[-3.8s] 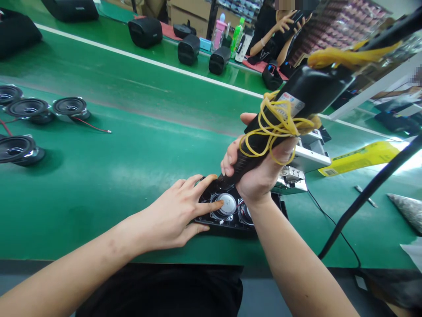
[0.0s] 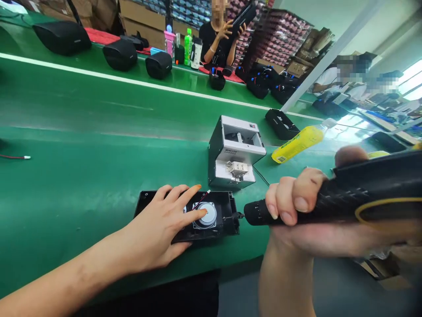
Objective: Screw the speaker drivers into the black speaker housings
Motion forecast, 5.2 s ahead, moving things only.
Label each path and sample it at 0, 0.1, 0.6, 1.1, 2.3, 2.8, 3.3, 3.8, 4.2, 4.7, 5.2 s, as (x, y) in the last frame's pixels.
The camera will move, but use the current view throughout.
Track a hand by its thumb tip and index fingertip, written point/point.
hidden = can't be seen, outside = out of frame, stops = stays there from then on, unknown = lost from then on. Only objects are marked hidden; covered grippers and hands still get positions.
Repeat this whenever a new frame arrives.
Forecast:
right hand: outside/(352, 150) (420, 222)/(331, 164) (336, 215)/(281, 176) (312, 227)/(272, 188) (403, 120)/(314, 113) (358, 116)/(291, 129) (354, 114)/(287, 121) (406, 132)/(307, 120) (324, 194)/(293, 156) (258, 222)/(238, 175) (234, 228)/(212, 230)

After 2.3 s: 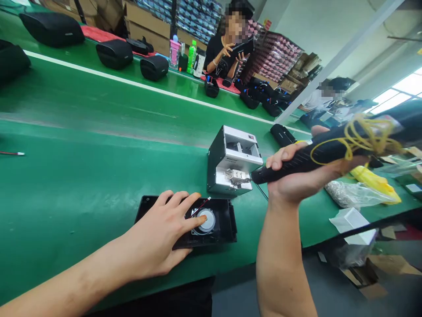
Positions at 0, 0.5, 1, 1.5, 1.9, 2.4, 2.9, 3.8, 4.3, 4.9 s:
left hand: (191, 244)/(207, 221) (192, 246)/(207, 221) (192, 246)/(206, 221) (180, 247)/(203, 216) (183, 244)/(204, 216) (184, 248)/(203, 216) (185, 245)/(203, 216) (183, 247)/(203, 218) stops
right hand: (380, 148)/(310, 133) (346, 141)/(290, 145) (343, 138)/(286, 138) (382, 159)/(305, 140) (325, 207)/(298, 174) (267, 229)/(246, 186) (244, 234)/(221, 236) (419, 254)/(360, 174) (364, 161)/(290, 149) (352, 160)/(291, 141)

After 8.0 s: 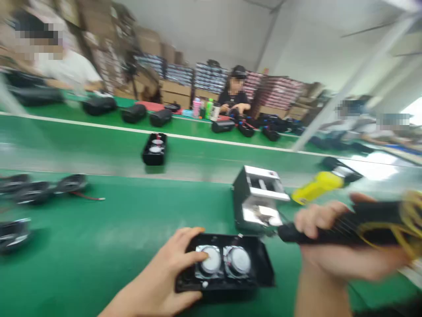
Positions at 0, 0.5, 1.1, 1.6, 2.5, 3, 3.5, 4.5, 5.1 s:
left hand: (191, 290)/(209, 257) (191, 277)/(204, 257) (190, 280)/(205, 259) (197, 287)/(208, 258) (206, 296)/(211, 261) (208, 298)/(212, 261) (206, 301)/(211, 262) (204, 277)/(199, 276) (201, 275)/(199, 275)
right hand: outside/(363, 198) (354, 198)/(309, 177) (353, 199)/(306, 179) outside/(329, 182) (259, 262)/(227, 221) (250, 272)/(224, 227) (238, 279)/(223, 233) (332, 261)/(291, 215) (318, 254)/(300, 215)

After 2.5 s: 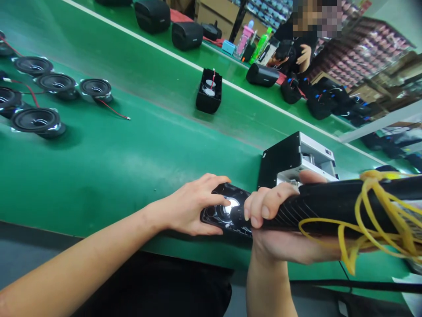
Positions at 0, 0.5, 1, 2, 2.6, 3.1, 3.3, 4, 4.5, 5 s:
left hand: (220, 232)/(230, 209) (222, 234)/(231, 209) (221, 236)/(230, 210) (218, 218)/(213, 216) (215, 216)/(213, 215) (223, 208)/(221, 214) (219, 214)/(222, 219) (219, 214)/(224, 217) (225, 220)/(225, 221) (215, 241)/(233, 205)
right hand: (378, 239)/(308, 177) (351, 243)/(298, 182) (321, 243)/(298, 188) outside outside/(403, 202) outside unknown

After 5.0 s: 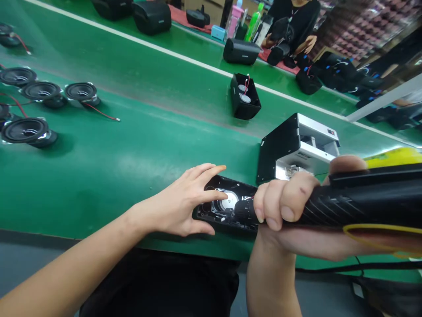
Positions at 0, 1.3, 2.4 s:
left hand: (214, 234)/(229, 197) (219, 227)/(230, 203) (220, 230)/(225, 210)
right hand: outside/(354, 161) (325, 229)/(271, 174) (247, 222)/(239, 190)

